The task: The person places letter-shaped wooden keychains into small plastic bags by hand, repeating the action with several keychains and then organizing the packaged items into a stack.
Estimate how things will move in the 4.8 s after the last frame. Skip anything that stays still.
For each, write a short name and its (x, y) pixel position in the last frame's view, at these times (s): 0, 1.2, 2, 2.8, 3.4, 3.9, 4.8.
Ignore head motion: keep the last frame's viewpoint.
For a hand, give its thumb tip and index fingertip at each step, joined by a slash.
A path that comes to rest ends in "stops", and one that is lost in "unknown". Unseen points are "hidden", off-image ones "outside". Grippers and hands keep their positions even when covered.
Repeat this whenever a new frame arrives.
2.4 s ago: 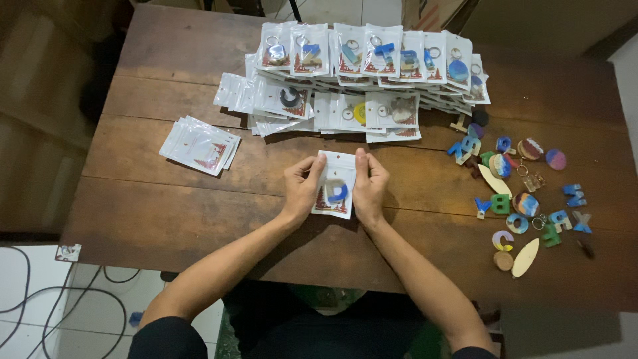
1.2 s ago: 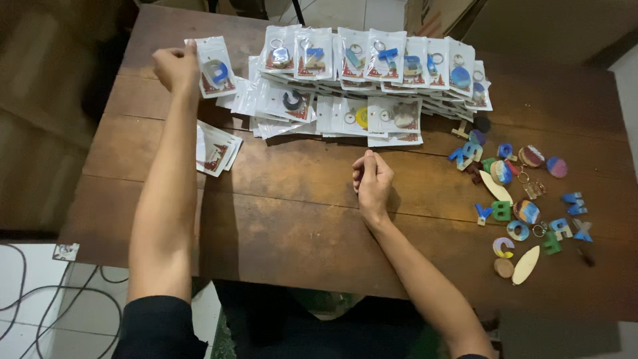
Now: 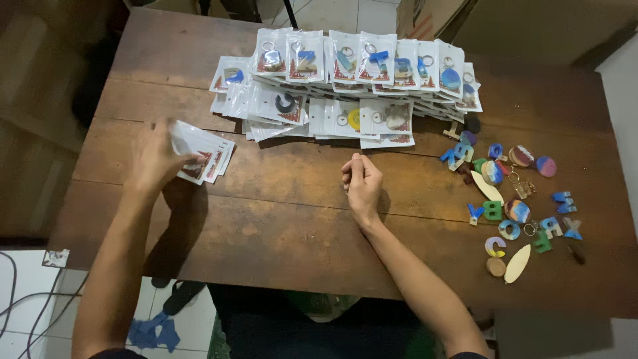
white plastic bag with red print: (193, 152) (252, 180) (316, 184) (317, 188) (322, 196) (327, 197) (333, 196)
left hand: (202, 159)/(173, 124) (261, 163)/(256, 129) (296, 147)/(348, 165) (301, 153)/(343, 170) (316, 164)/(345, 180) (318, 161)/(348, 188) (319, 160)/(353, 187)
right hand: (355, 155)/(343, 171) (347, 157)/(336, 173) (316, 186)/(319, 189) (348, 159)/(346, 154) (331, 172)/(339, 184) (339, 162)/(345, 171) (448, 164)/(449, 149)

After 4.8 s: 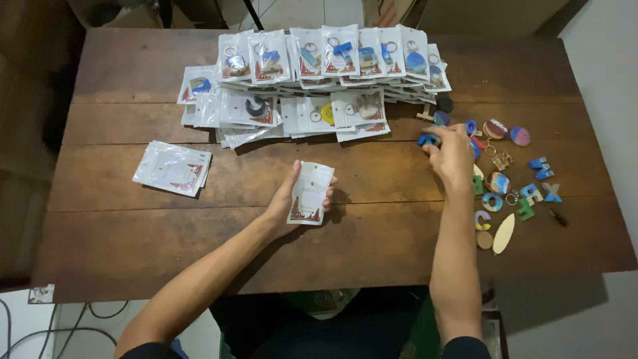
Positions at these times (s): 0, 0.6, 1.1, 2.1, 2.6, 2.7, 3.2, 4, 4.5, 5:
white plastic bag with red print: (310, 193) (310, 193) (310, 196) (311, 198) (310, 199) (311, 199) (309, 200) (312, 205) (314, 207) (314, 202)
blue and wood letter Z keychain: (428, 142) (426, 141) (360, 143) (321, 170) (315, 179) (313, 180) (310, 193) (315, 208) stops
left hand: (295, 160)/(333, 182) (292, 160)/(332, 183) (296, 162)/(334, 186) (297, 165)/(336, 187) (299, 165)/(336, 189) (297, 165)/(336, 189) (297, 167)/(334, 183) (308, 174)/(331, 179) (306, 177)/(331, 188) (304, 165)/(329, 182)
right hand: (425, 147)/(423, 132) (417, 146)/(434, 133) (370, 143)/(372, 135) (330, 167)/(333, 160) (326, 171)/(329, 167) (321, 175)/(325, 172) (315, 185)/(318, 177) (315, 198)/(324, 199) (317, 201)/(328, 205) (319, 189)/(325, 184)

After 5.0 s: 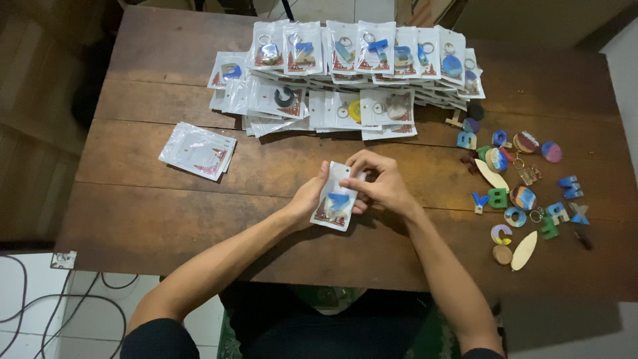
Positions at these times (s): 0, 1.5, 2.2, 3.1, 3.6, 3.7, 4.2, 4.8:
white plastic bag with red print: (336, 196) (335, 188) (344, 185) (301, 99) stops
blue and wood letter Z keychain: (336, 204) (336, 196) (347, 192) (309, 98) stops
white plastic bag with red print: (196, 151) (196, 151) (196, 151) (196, 151) (196, 151) (196, 151) (183, 156) (134, 144)
left hand: (331, 159)/(351, 178) (326, 160)/(336, 171) (328, 165)/(332, 170) (291, 114)/(285, 110) (242, 110)/(221, 91) (219, 128)/(186, 109) (194, 161)/(167, 148) (138, 135)/(101, 133)
right hand: (343, 184)/(349, 180) (350, 161)/(339, 174) (357, 155)/(349, 176) (378, 142)/(362, 146) (372, 146)/(355, 156) stops

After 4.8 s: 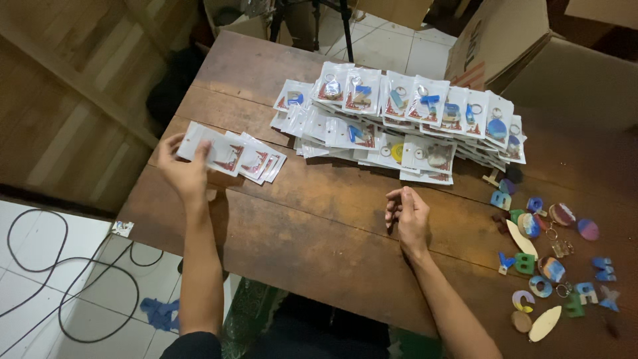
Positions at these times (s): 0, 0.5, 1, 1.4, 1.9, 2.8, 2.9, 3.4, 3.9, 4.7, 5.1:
white plastic bag with red print: (211, 149) (337, 205) (378, 210) (373, 209) (372, 217) (368, 221) (368, 221) (376, 216) stops
light blue and wood letter keychain: (500, 200) (500, 200) (500, 200) (500, 200) (500, 200) (500, 200) (500, 200) (499, 200) (498, 200) (423, 189) (405, 188)
left hand: (211, 140)/(184, 133) (346, 195)/(337, 180) (363, 178)/(396, 199) (359, 175)/(388, 191) (365, 184)/(395, 209) (371, 190)/(396, 209) (371, 191)/(397, 215) (367, 184)/(395, 217) stops
right hand: (407, 190)/(389, 197) (380, 204)/(376, 203) (384, 201)/(383, 212) (386, 200)/(386, 223) (387, 203)/(391, 196) (381, 202)/(384, 212) (381, 201)/(386, 210) (480, 208)/(488, 202) (482, 202)/(504, 192) (419, 188)/(427, 184) (407, 191)/(414, 175)

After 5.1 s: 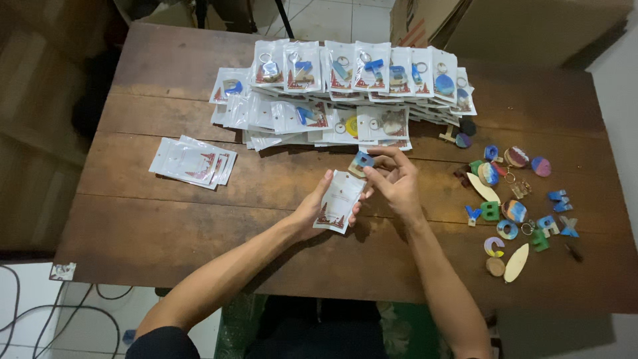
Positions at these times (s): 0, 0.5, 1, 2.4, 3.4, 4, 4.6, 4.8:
light blue and wood letter keychain: (361, 165) (354, 176) (347, 186) (340, 187) (338, 202) (338, 212) (341, 211) (344, 210)
left hand: (328, 167)/(363, 196) (329, 167)/(365, 201) (331, 173)/(364, 200) (324, 169)/(364, 188) (326, 172)/(358, 186) (329, 179)/(356, 182) (352, 179)/(361, 193) (344, 185)/(353, 210)
right hand: (366, 167)/(370, 148) (359, 177)/(367, 175) (357, 181)/(361, 177) (353, 179)/(353, 179) (345, 194)/(348, 188) (341, 197)/(349, 205) (349, 182)/(354, 178) (348, 181)/(358, 170)

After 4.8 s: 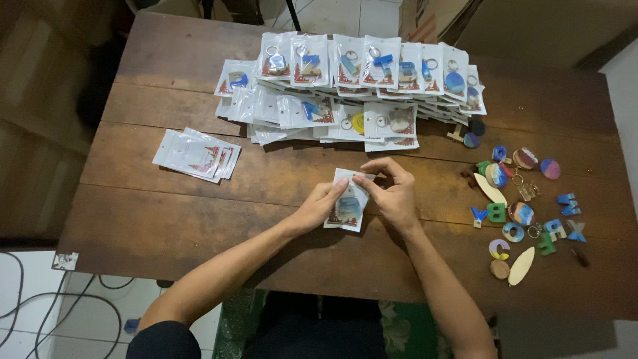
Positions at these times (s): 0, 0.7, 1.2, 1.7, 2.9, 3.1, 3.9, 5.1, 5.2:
white plastic bag with red print: (349, 199) (341, 198) (343, 195) (344, 189) (354, 113) stops
light blue and wood letter keychain: (348, 206) (340, 205) (345, 203) (346, 197) (360, 112) stops
white plastic bag with red print: (187, 153) (187, 153) (187, 153) (187, 153) (187, 153) (187, 153) (161, 161) (335, 195) (338, 205)
left hand: (349, 180)/(357, 206) (345, 174)/(343, 180) (333, 167)/(345, 177) (329, 163)/(333, 184) (315, 167)/(313, 153) (310, 159)/(312, 156) (168, 166)/(132, 154) (347, 172)/(356, 184) (334, 164)/(362, 195)
right hand: (353, 177)/(363, 165) (343, 176)/(343, 184) (362, 164)/(346, 182) (345, 173)/(340, 180) (358, 132)/(373, 125) (355, 140)/(372, 140) (362, 182)/(364, 186) (381, 171)/(369, 186) (385, 170)/(371, 185)

